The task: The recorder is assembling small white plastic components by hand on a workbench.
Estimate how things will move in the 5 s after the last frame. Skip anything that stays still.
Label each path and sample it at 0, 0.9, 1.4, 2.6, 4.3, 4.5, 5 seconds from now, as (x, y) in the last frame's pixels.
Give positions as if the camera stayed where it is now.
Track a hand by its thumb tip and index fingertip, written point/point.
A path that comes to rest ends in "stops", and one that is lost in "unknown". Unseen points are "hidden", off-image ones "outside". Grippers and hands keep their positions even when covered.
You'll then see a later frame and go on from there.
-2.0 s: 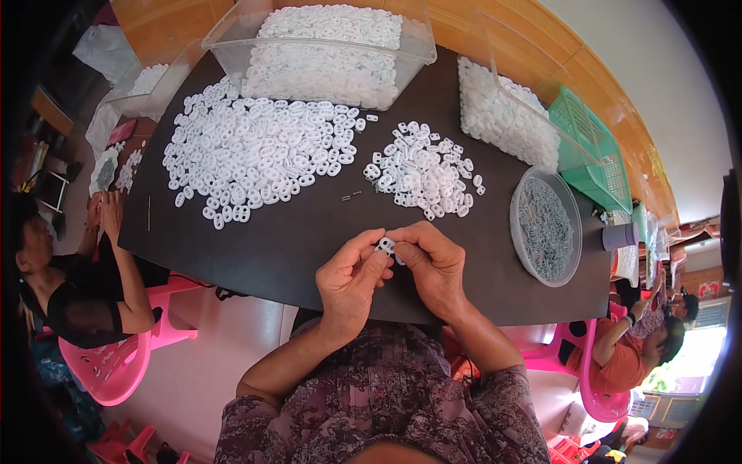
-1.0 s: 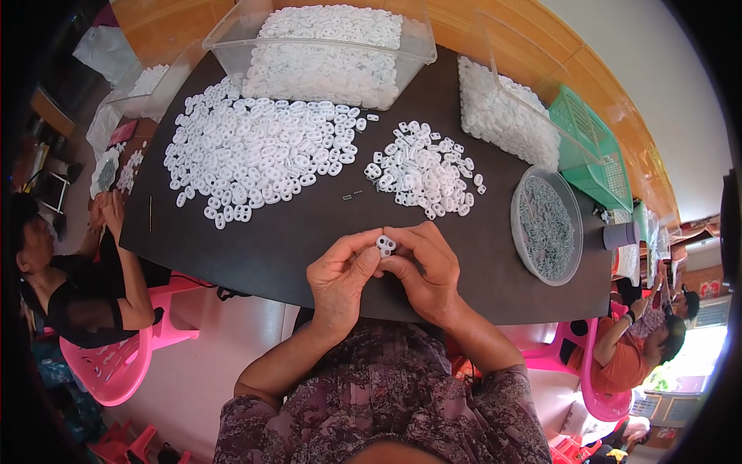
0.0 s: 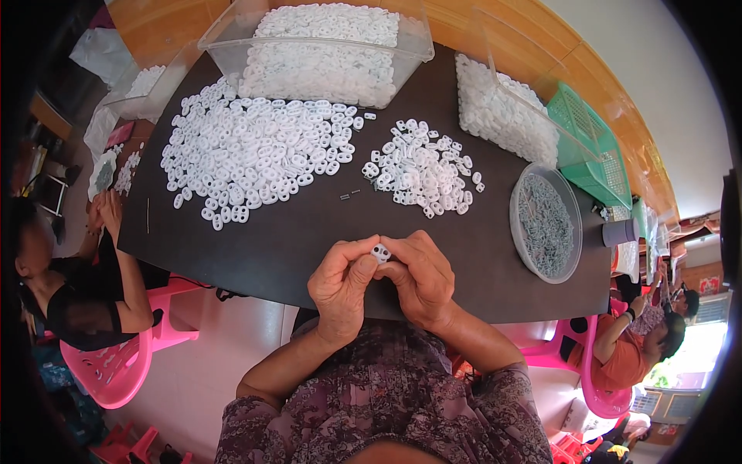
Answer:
white oval plastic shell: (380, 252) (383, 252) (394, 267) (394, 272) hidden hidden hidden
white two-hole plastic insert: (429, 212) (429, 212) (429, 212) (429, 212) hidden hidden (398, 233)
left hand: (372, 258)/(373, 239) (375, 260)/(377, 235) (385, 274)/(387, 249) (384, 275)/(388, 256) (397, 252)/(404, 236) (395, 247)/(401, 234) (386, 232)/(391, 230)
right hand: (380, 264)/(387, 238) (382, 267)/(392, 242) (390, 279)/(401, 255) (392, 275)/(402, 260) (430, 222)/(432, 215) (433, 223)/(435, 221) (409, 235)/(406, 233)

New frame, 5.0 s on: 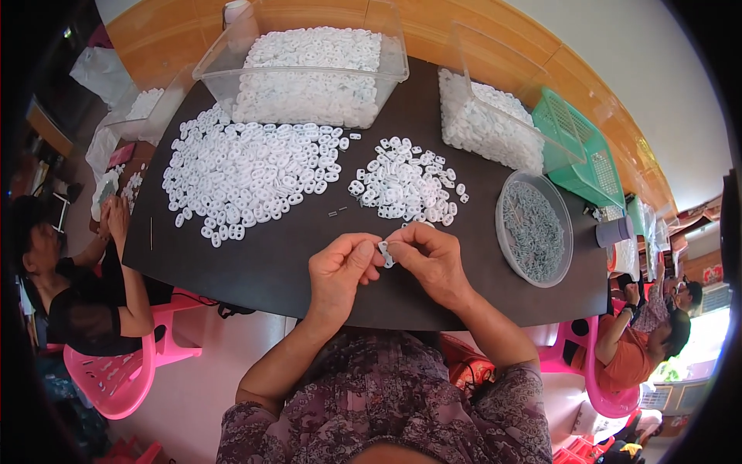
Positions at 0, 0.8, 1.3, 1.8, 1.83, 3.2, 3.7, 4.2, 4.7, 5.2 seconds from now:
white two-hole plastic insert: (383, 246) (355, 261) (352, 261) (352, 256) (354, 257) (366, 260) (372, 265) (373, 258) (373, 259) (377, 262)
white oval plastic shell: hidden hidden hidden (428, 227) (428, 227) (428, 227) (428, 227) (428, 227) (428, 233) (403, 252)
small metal spring: (342, 209) (342, 209) (355, 232) (369, 258) (371, 259) (374, 260) (375, 265) hidden hidden hidden
left hand: (372, 245)/(377, 243) (359, 262)/(360, 256) (351, 261)/(355, 257) (352, 254)/(356, 250) (354, 255)/(358, 251) (366, 262)/(370, 253) (371, 266)/(375, 259) (372, 260)/(375, 252) (370, 260)/(373, 252) (375, 264)/(378, 252)
right hand: (393, 248)/(391, 246) (367, 222)/(363, 213) (354, 210)/(355, 210) (378, 261)/(378, 250) (378, 262)/(378, 251) (382, 263)/(382, 254) (385, 262)/(385, 262) (440, 234)/(444, 227) (432, 237)/(439, 234) (409, 256)/(405, 240)

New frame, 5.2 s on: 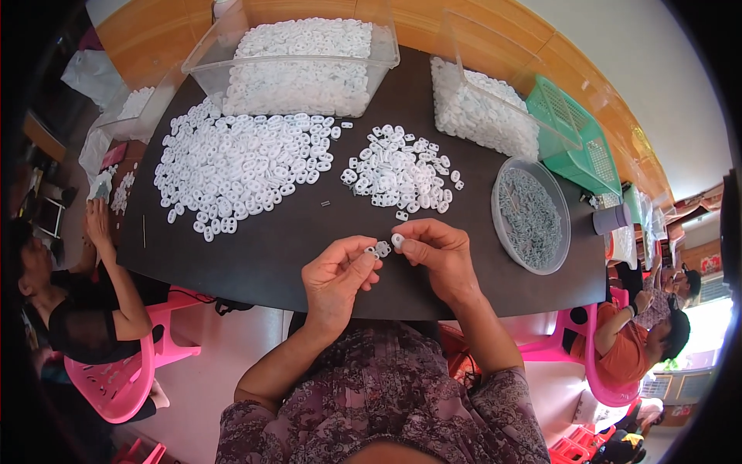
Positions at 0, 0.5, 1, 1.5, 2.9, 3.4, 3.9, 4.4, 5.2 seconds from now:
white oval plastic shell: (398, 240) (385, 251) (381, 249) stops
right hand: (403, 244)/(400, 228) (395, 240)/(385, 246) (395, 242)/(385, 240) (394, 247)/(387, 241) (391, 244)/(387, 234) (393, 245)/(387, 236) (391, 248)/(389, 240) (390, 250)/(385, 244) (380, 265)/(384, 242)

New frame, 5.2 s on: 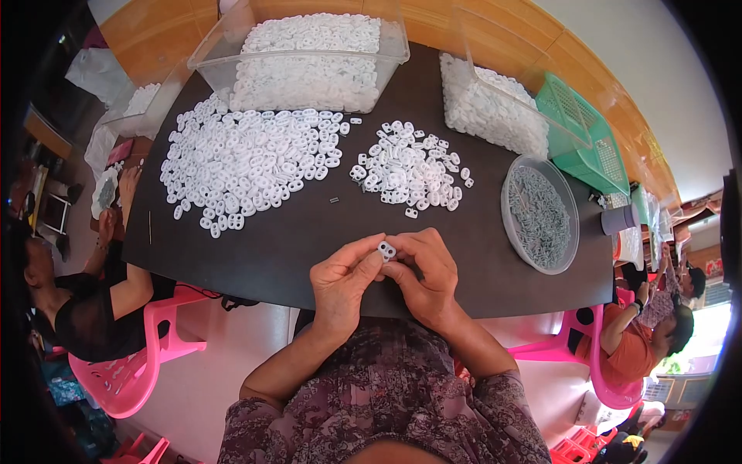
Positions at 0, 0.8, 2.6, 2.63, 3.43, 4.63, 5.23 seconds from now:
white oval plastic shell: (387, 249) (383, 253) (380, 266) (380, 266) (377, 272) (377, 272) hidden
left hand: (377, 256)/(380, 236) (378, 262)/(380, 238) (373, 273)/(372, 252) (373, 275)/(372, 253) (370, 279)/(368, 261) (367, 276)/(368, 257) (376, 253)/(372, 229)
right hand: (389, 263)/(394, 240) (382, 268)/(388, 245) (376, 278)/(387, 252) (376, 278)/(387, 253) (374, 279)/(381, 258) (379, 283)/(385, 259) (512, 147)/(517, 136)

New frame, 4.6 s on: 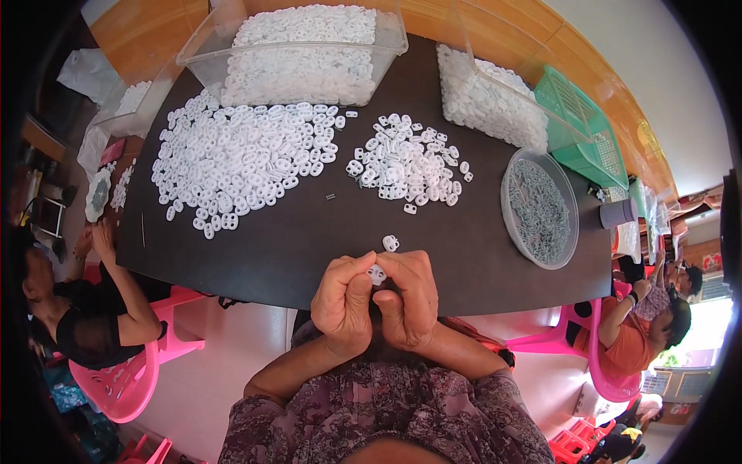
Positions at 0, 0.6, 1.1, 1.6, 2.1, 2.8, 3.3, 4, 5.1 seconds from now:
white two-hole plastic insert: (409, 209) (409, 209) (409, 209) (401, 216) (390, 239) (372, 257) (355, 253) (348, 257) (346, 255)
small metal spring: (330, 196) (330, 196) (330, 196) (330, 196) (330, 196) (330, 196) (330, 196) hidden (375, 246)
left hand: (366, 278)/(367, 258) (375, 252)/(370, 228) (391, 256)/(396, 238) (381, 253)/(382, 238) (382, 258)/(386, 239) (373, 260)/(375, 246) (357, 252)/(361, 244) (353, 257)/(358, 251) (352, 257)/(357, 250)
right hand: (378, 285)/(384, 261) (513, 142)/(519, 131) (444, 189)/(437, 183) (411, 219)/(412, 220) (399, 246)/(396, 253) (383, 258)/(381, 264) (386, 230)/(385, 221) (363, 209)/(350, 204) (388, 232)/(386, 224)

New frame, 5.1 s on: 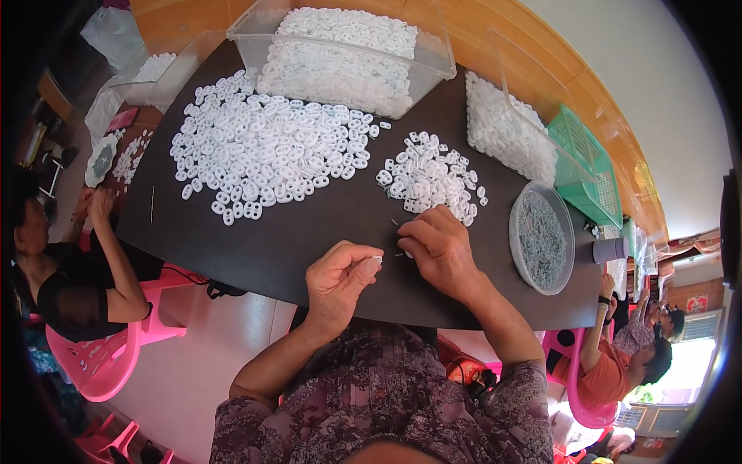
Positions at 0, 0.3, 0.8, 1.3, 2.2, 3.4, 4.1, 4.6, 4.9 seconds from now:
white two-hole plastic insert: (377, 259) (376, 259) (376, 258) (391, 257) (398, 265) (394, 262) (393, 260) stops
left hand: (375, 262)/(380, 256) (375, 261)/(379, 255) (375, 260)/(379, 254) (389, 259)/(391, 250) (399, 266)/(399, 261) (392, 264)/(396, 257) (393, 264)/(396, 253) (394, 261)/(397, 251) (390, 257)/(394, 245)
right hand: (407, 242)/(408, 234) (408, 260)/(407, 256) (405, 259)/(409, 256) (407, 269)/(409, 260) (408, 268)/(410, 256) (406, 260)/(406, 259) (406, 259)/(405, 260) (421, 255)/(422, 247) (449, 229)/(449, 219)

